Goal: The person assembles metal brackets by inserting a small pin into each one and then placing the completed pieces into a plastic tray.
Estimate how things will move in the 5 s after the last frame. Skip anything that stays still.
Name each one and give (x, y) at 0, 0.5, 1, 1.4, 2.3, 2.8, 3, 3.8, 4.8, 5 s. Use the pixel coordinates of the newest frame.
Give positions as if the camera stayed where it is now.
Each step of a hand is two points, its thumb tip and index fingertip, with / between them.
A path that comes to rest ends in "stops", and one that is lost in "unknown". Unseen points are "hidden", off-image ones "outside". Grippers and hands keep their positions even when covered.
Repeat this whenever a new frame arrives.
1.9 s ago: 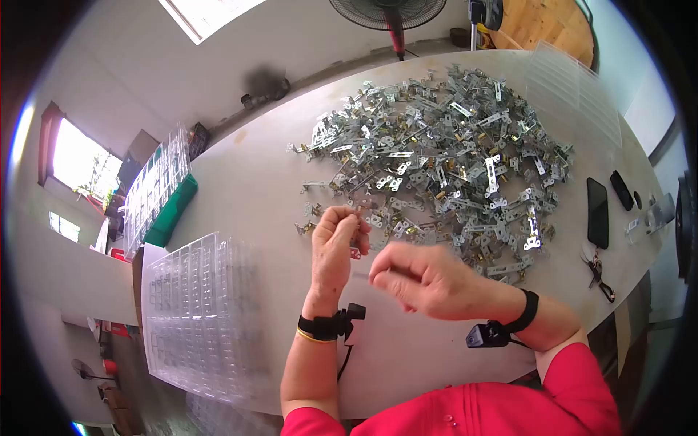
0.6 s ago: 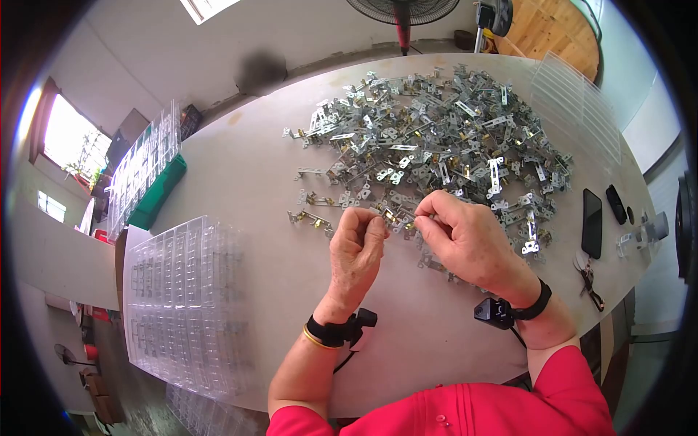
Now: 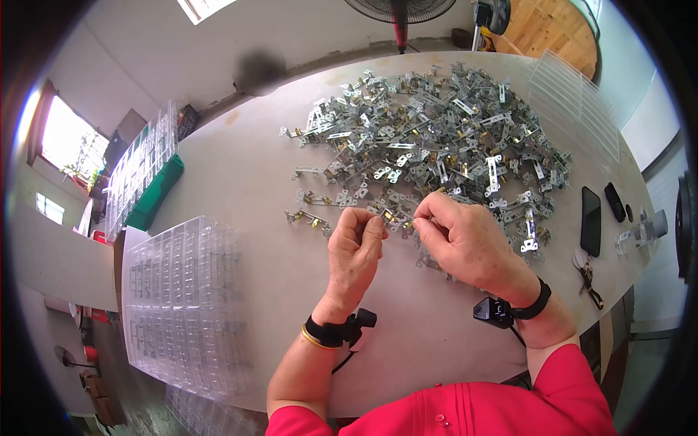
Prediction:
metal bracket with brass fittings: (374, 231) (389, 252) (394, 255) (394, 255) (394, 246) (389, 236) (384, 234) (377, 232) (397, 248) (388, 239)
thin metal pin tool: (410, 219) (402, 214) (405, 213) (403, 213) (410, 204) (407, 215) (406, 215) (404, 220) (409, 219) (421, 203)
left hand: (377, 218)/(379, 224) (397, 232)/(397, 242) (390, 226)/(402, 239) (393, 227)/(402, 241) (403, 233)/(408, 241) (398, 226)/(402, 233) (397, 226)/(399, 227) (389, 224)/(382, 218) (409, 241)/(412, 237) (402, 235)/(401, 232)
right hand: (423, 222)/(428, 222) (419, 219)/(423, 217) (421, 216)/(423, 213) (419, 217)/(421, 212) (426, 209)/(427, 207) (422, 218)/(425, 219) (421, 219)/(426, 221) (418, 223)/(422, 218) (419, 215)/(426, 216) (426, 202)/(431, 206)

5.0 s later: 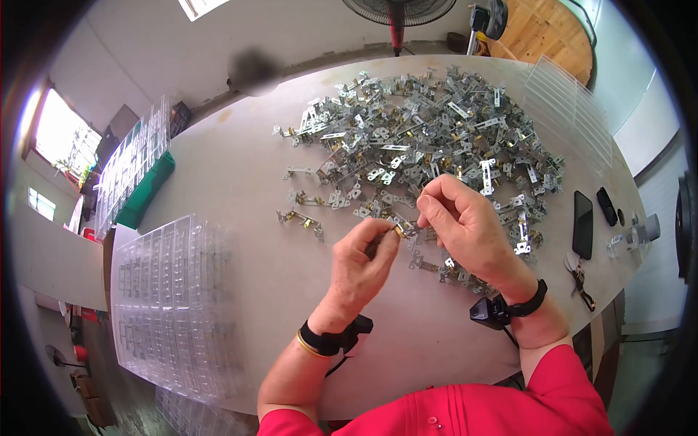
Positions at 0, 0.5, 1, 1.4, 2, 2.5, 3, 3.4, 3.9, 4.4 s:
metal bracket with brass fittings: (382, 240) (365, 225) (359, 232) (369, 237) (384, 242) (376, 236) (354, 224) (359, 215) (381, 238) (373, 242)
thin metal pin tool: (417, 204) (403, 210) (404, 217) (402, 218) (405, 221) hidden hidden hidden hidden (416, 198)
left hand: (397, 236)/(396, 233) (372, 218)/(374, 226) (373, 221)/(373, 224) (381, 225)/(379, 225) (394, 235)/(393, 234) (384, 232)/(384, 227) (348, 211)/(354, 203) (347, 221)/(355, 201) (340, 213)/(383, 213) (372, 219)/(385, 222)
right hand: (422, 203)/(426, 208) (416, 220)/(420, 219) (418, 224)/(421, 223) (418, 222)/(420, 220) (415, 217)/(415, 230) (416, 211)/(420, 220) (390, 245)/(397, 244) (400, 227)/(410, 218) (420, 235)/(425, 223) (421, 211)/(427, 202)

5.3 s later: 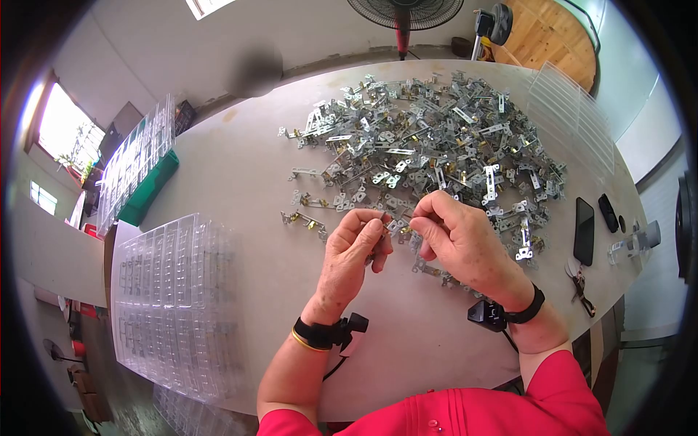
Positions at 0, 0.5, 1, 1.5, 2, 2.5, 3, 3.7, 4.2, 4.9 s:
metal bracket with brass fittings: (376, 241) (390, 236) (388, 240) (371, 243) (373, 239) (373, 237) (372, 239) (372, 241) (392, 236) (388, 236)
thin metal pin tool: (407, 218) (405, 219) (422, 202) (407, 214) (412, 215) (413, 217) (412, 221) (416, 221) (414, 221) hidden
left hand: (374, 219)/(386, 221) (389, 228)/(395, 224) (395, 232)/(400, 230) (368, 217)/(377, 218) (373, 222)/(381, 218) (375, 225)/(381, 220) (370, 221)/(381, 221) (371, 219)/(378, 223) (392, 238)/(396, 231) (400, 243)/(397, 229)
right hand: (416, 223)/(424, 223) (414, 227)/(416, 224) (425, 209)/(426, 206) (420, 221)/(417, 218) (425, 222)/(419, 212) (428, 222)/(420, 212) (429, 225)/(419, 213) (427, 229)/(418, 218) (424, 222)/(414, 223) (420, 216)/(418, 217)

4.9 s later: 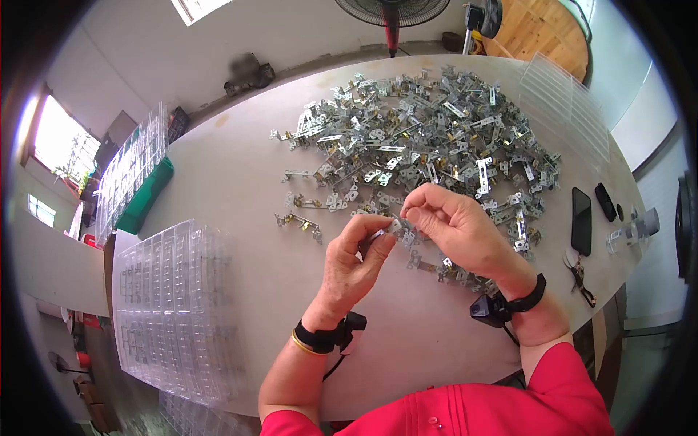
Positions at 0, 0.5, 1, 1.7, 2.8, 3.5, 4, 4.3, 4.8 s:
metal bracket with brass fittings: (380, 234) (384, 228) (383, 194) (362, 217) (396, 234) (423, 254) (419, 250) (395, 242) (235, 320)
thin metal pin tool: hidden hidden hidden hidden hidden (418, 215) (438, 217) (450, 202) (367, 365)
left hand: (392, 240)/(390, 227) (389, 235)/(386, 218) (343, 213)/(367, 206) (353, 216)/(369, 197) (397, 246)/(390, 214) (421, 264)/(421, 238) (428, 260)/(419, 245) (390, 259)/(377, 251) (233, 327)/(228, 315)
right hand: (411, 213)/(409, 214) (416, 204)/(411, 206) (422, 184)/(416, 186) (393, 236)/(389, 231) (416, 239)/(419, 237) (434, 222)/(431, 224) (448, 220)/(444, 219) (455, 215)/(448, 216) (379, 362)/(380, 361)

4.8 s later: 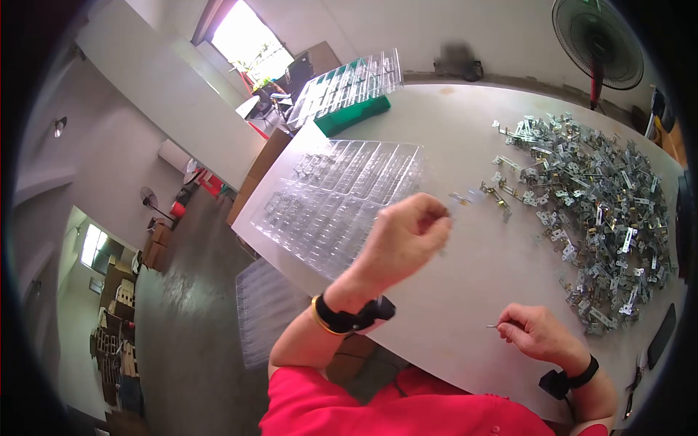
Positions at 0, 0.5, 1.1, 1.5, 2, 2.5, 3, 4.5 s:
metal bracket with brass fittings: (450, 220) (280, 173) (284, 202) (284, 201) hidden hidden hidden hidden
thin metal pin tool: (493, 326) (469, 325) (473, 314) (473, 313) (472, 318) (492, 339) (500, 340) (537, 292)
metal bracket with brass fittings: (496, 197) (496, 197) (496, 197) (496, 197) (496, 197) (500, 200) (503, 203) (571, 195)
left hand: (448, 223)/(444, 215) (277, 182)/(274, 183) (288, 211)/(286, 211) (294, 217)/(293, 216) (327, 196)/(320, 197) (589, 177)/(585, 172) (539, 160)/(531, 160) (565, 204)/(558, 209)
right hand: (503, 328)/(503, 328) (480, 326)/(480, 324) (480, 315)/(480, 320) (480, 316)/(481, 320) (483, 318)/(483, 320) (501, 340)/(499, 339) (511, 343)/(508, 342) (546, 301)/(543, 297)

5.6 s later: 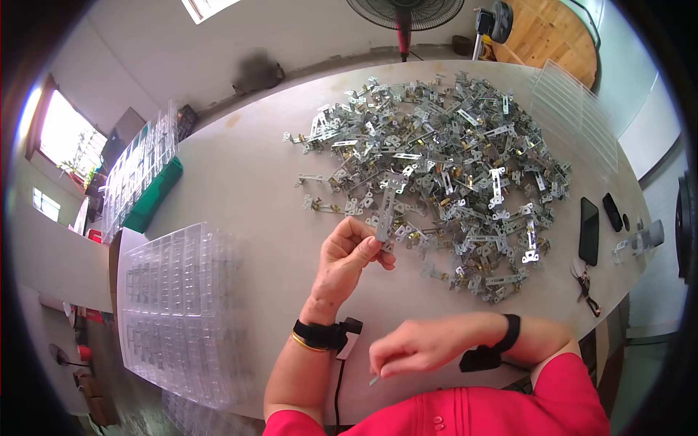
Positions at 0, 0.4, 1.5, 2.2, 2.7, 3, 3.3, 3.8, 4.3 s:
thin metal pin tool: (374, 380) (430, 191) (407, 210) (397, 229) (400, 240) (404, 235) (412, 226) (405, 235) (406, 239)
metal bracket with brass fittings: (387, 213) (401, 244) (372, 244) (373, 242) (388, 249) (397, 249) (370, 248) (371, 250) (383, 248)
left hand: (375, 236)/(372, 240) (388, 252)/(383, 254) (367, 227)/(382, 234) (370, 225)/(380, 234) (392, 240)/(391, 247) (404, 252)/(398, 256) (369, 227)/(380, 239) (369, 227)/(378, 239) (382, 237)/(386, 246)
right hand: (384, 373)/(387, 372) (443, 197)/(437, 195) (419, 217)/(421, 218) (408, 235)/(411, 230) (406, 242)/(406, 238) (412, 239)/(414, 235) (420, 232)/(419, 231) (414, 240)/(414, 237) (416, 241)/(415, 238)

